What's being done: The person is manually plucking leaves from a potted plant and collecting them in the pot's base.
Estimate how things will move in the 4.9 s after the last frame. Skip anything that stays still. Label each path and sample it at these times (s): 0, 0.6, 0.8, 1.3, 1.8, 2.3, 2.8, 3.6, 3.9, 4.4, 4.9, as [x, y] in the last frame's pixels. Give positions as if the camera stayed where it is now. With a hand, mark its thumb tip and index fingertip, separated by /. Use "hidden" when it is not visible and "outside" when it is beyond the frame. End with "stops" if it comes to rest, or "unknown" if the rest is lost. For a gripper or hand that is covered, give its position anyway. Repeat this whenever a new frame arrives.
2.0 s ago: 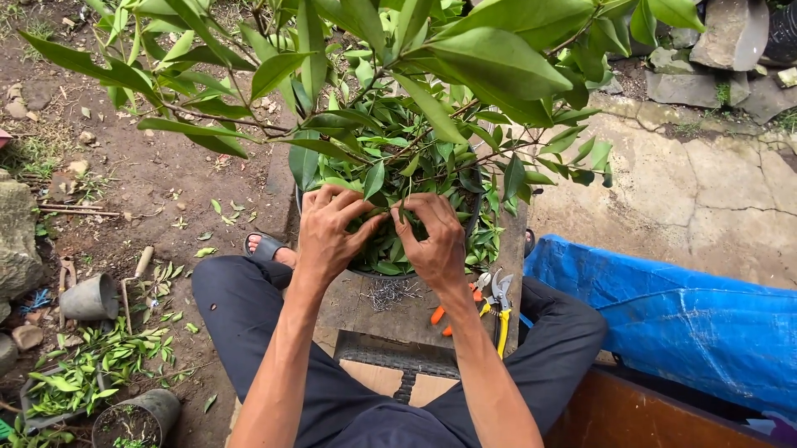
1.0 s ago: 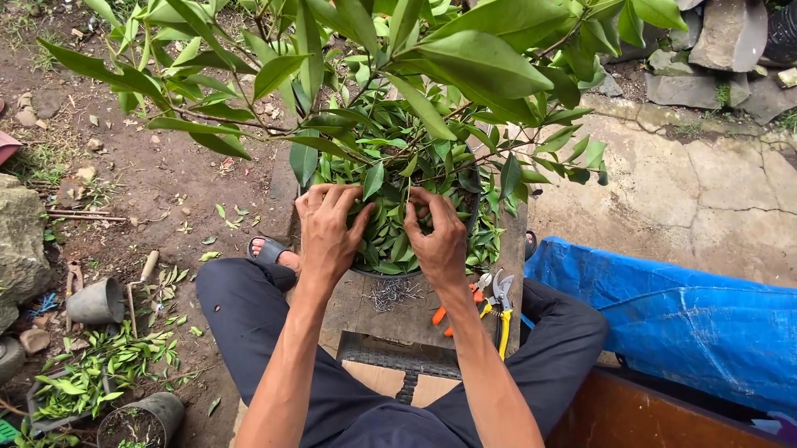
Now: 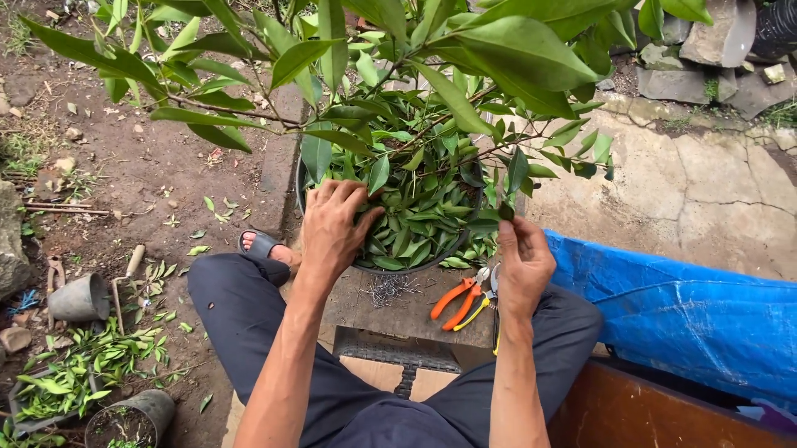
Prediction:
left hand: [383, 209]/[365, 205] [380, 207]/[386, 200] [389, 227]/[389, 191] [373, 213]/[375, 191] [381, 192]/[379, 177] [374, 238]/[369, 196] [370, 197]/[371, 184] [378, 202]/[376, 196] [373, 196]/[371, 197] [393, 212]/[388, 197] [389, 204]/[382, 204]
right hand: [502, 224]/[507, 218] [426, 226]/[459, 193] [384, 245]/[408, 189] [404, 201]/[400, 185] [360, 245]/[384, 174] [392, 214]/[387, 194] [384, 219]/[385, 200] [392, 208]/[388, 204] [401, 201]/[395, 198] [399, 204]/[395, 196] [402, 200]/[403, 195]

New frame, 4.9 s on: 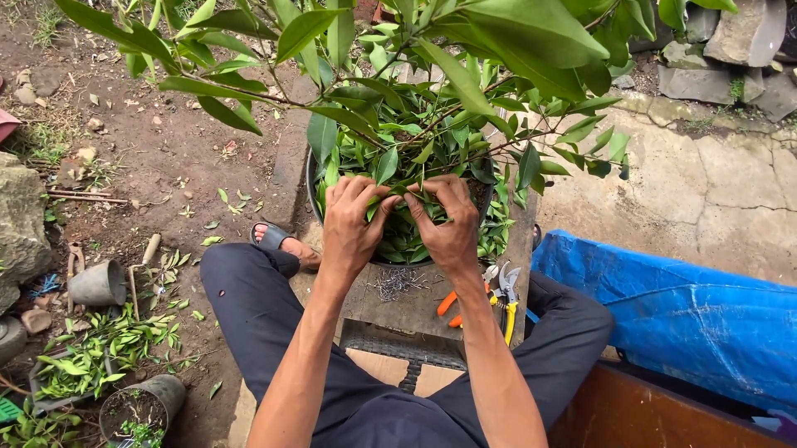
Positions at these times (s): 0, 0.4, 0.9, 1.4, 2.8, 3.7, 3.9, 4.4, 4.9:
small green leaf: hidden [416, 196] [430, 197] [453, 191] hidden hidden hidden hidden hidden
left hand: [397, 198]/[390, 197] [414, 220]/[403, 201] [418, 226]/[400, 208] [416, 215]/[411, 207] [398, 200]/[396, 189] [395, 196]/[392, 191] [398, 198]/[399, 195] [381, 188]/[382, 185] [380, 192]/[380, 181]
right hand: [409, 194]/[411, 188] [407, 197]/[413, 194] [416, 193]/[413, 194] [459, 196]/[453, 192] [425, 192]/[420, 188] [406, 198]/[419, 173] [408, 197]/[409, 190] [423, 197]/[427, 190] [386, 221]/[396, 196]

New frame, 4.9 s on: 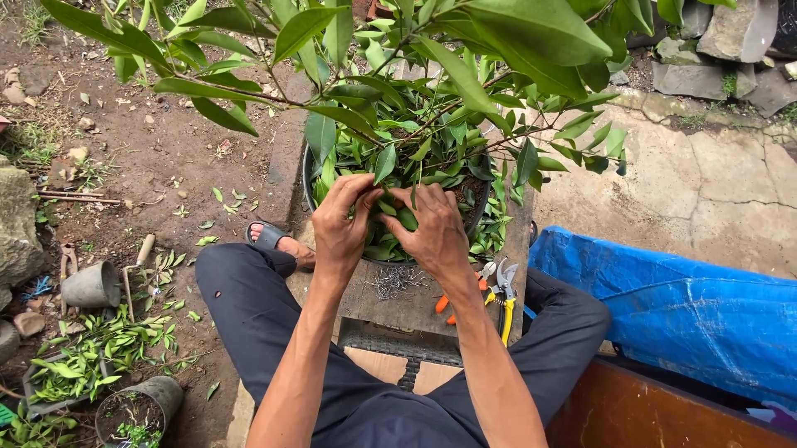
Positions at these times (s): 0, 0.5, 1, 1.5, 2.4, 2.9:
left hand: [377, 190]/[377, 178] [389, 198]/[383, 178] [379, 189]/[384, 186] [380, 193]/[394, 193] [372, 189]/[385, 186] [388, 194]/[391, 188]
right hand: [384, 219]/[393, 194] [400, 201]/[407, 178] [416, 193]/[414, 191] [402, 197]/[402, 184] [412, 195]/[407, 191] [405, 197]/[413, 182]

